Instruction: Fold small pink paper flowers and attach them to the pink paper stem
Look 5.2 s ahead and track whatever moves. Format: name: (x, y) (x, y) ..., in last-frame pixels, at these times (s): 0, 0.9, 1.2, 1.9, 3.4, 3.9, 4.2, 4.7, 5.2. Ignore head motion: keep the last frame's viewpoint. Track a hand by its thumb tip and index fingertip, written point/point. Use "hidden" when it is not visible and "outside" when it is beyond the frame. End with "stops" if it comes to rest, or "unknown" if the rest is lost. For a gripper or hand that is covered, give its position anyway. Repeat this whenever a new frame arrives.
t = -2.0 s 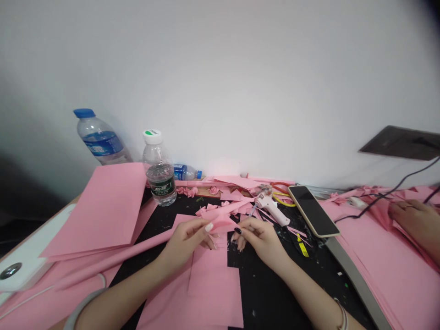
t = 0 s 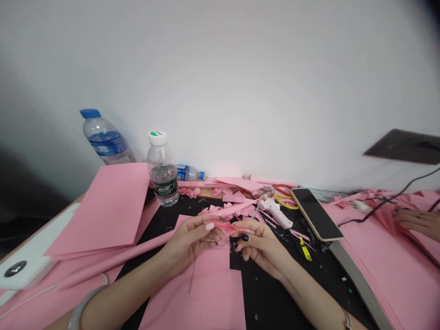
small pink paper square: (225, 227) (228, 240) (230, 242) (232, 240) (231, 242) (232, 242) (229, 241) (225, 233) (224, 235)
left hand: (215, 227)/(220, 219) (222, 242)/(219, 261) (228, 242)/(220, 258) (235, 255)/(229, 257) (230, 238)/(230, 259) (231, 242)/(233, 255) (231, 240)/(233, 246) (228, 233)/(217, 231) (229, 239)/(217, 228)
right hand: (242, 237)/(233, 225) (235, 238)/(240, 241) (235, 238)/(236, 252) (243, 234)/(243, 259) (234, 246)/(225, 246) (235, 247)/(225, 245) (233, 247)/(227, 258) (237, 243)/(235, 256) (237, 241)/(238, 255)

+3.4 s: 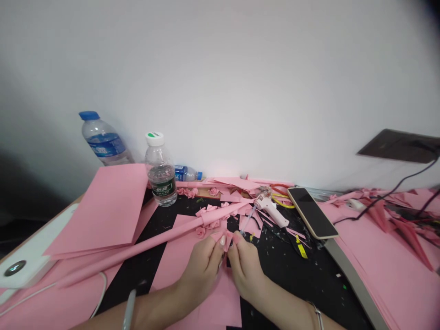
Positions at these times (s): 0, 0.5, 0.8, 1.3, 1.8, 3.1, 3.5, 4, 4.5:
small pink paper square: (228, 240) (228, 240) (225, 239) (222, 231) (220, 233) (227, 243) (229, 243) (229, 237) (225, 239)
left hand: (226, 236)/(226, 256) (227, 240)/(229, 253) (227, 237)/(229, 243) (224, 231)/(214, 229) (225, 237)/(214, 227) (224, 251)/(222, 241) (227, 251)/(221, 247) (227, 248)/(226, 244) (220, 242)/(224, 255)
right hand: (230, 244)/(221, 244) (231, 244)/(222, 243) (229, 245)/(223, 255) (232, 241)/(232, 254) (233, 239)/(234, 252) (230, 239)/(235, 249) (232, 236)/(239, 249) (227, 233)/(235, 241) (231, 231)/(234, 242)

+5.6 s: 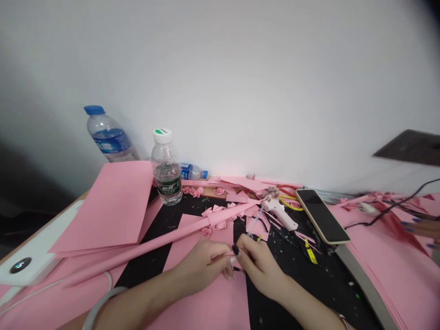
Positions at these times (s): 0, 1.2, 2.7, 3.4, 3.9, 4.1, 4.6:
small pink paper square: (235, 259) (228, 242) (231, 240) (230, 245) (232, 251) stops
left hand: (230, 258)/(233, 276) (235, 246)/(232, 252) (234, 239)/(230, 253) (237, 245)/(232, 263) (238, 252)/(228, 264) (238, 250)/(230, 264) (238, 246)/(230, 261)
right hand: (236, 249)/(243, 262) (238, 242)/(247, 257) (235, 242)/(239, 243) (235, 248)/(239, 252) (230, 244)/(241, 249) (230, 244)/(240, 249) (233, 250)/(243, 250)

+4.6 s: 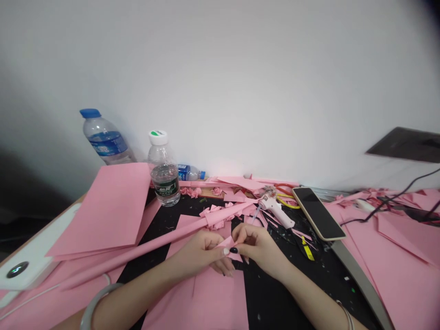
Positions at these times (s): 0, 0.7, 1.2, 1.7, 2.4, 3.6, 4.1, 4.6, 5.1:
small pink paper square: (229, 247) (231, 250) (230, 252) (230, 256) (229, 249) (230, 240) (230, 244) (230, 240) (224, 239)
left hand: (235, 244)/(228, 260) (237, 249)/(230, 260) (233, 257)/(229, 264) (233, 263)/(232, 272) (236, 254)/(236, 257) (232, 247)/(230, 258) (228, 249)/(227, 262) (231, 242)/(231, 255) (228, 234)/(226, 240)
right hand: (231, 248)/(241, 248) (227, 243)/(239, 247) (229, 242)/(239, 248) (227, 244)/(240, 258) (236, 240)/(244, 257) (237, 241)/(235, 234) (236, 239)/(239, 233) (239, 236)/(236, 242) (237, 246)/(224, 242)

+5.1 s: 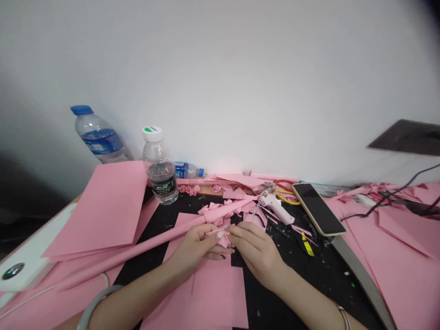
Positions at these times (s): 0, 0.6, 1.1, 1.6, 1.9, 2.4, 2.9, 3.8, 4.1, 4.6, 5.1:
small pink paper square: (223, 237) (218, 232) (226, 242) (227, 257) (227, 256) (230, 244) (224, 237) stops
left hand: (227, 231)/(225, 238) (228, 237)/(227, 231) (235, 251)/(226, 232) (238, 269)/(233, 240) (237, 268)/(234, 243) (228, 235)/(225, 238) (230, 240)/(226, 228) (234, 247)/(228, 239) (236, 244)/(230, 235) (234, 247)/(228, 236) (232, 245)/(226, 232)
right hand: (236, 243)/(223, 240) (240, 238)/(223, 237) (237, 235)/(243, 247) (231, 252)/(239, 269) (233, 251)/(247, 266) (235, 243)/(231, 251) (232, 243)/(234, 251) (229, 236)/(239, 242) (229, 236)/(241, 242) (230, 237)/(241, 244) (234, 237)/(240, 251)

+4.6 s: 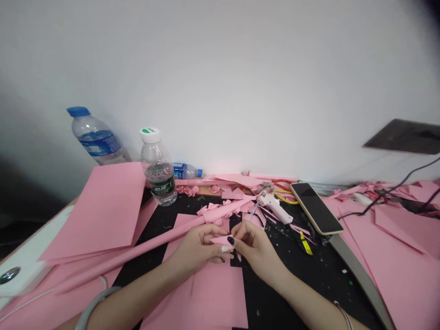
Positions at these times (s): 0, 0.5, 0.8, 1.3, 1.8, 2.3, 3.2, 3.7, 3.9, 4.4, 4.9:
small pink paper square: (223, 242) (222, 241) (223, 242) (226, 249) (227, 233) (229, 251) (223, 235) stops
left hand: (233, 247)/(227, 236) (231, 245)/(225, 233) (231, 245)/(225, 232) (232, 256)/(231, 235) (231, 240)/(229, 239) (232, 254)/(232, 264) (226, 234)/(226, 240) (229, 236)/(226, 243) (229, 237)/(227, 244) (228, 237)/(226, 240) (230, 243)/(228, 242)
right hand: (229, 237)/(240, 244) (233, 238)/(239, 251) (233, 239)/(241, 253) (231, 239)/(239, 256) (233, 235)/(233, 252) (235, 241)/(227, 244) (238, 241)/(221, 236) (236, 244)/(222, 235) (235, 244)/(222, 238) (236, 242)/(222, 239) (234, 241)/(223, 231)

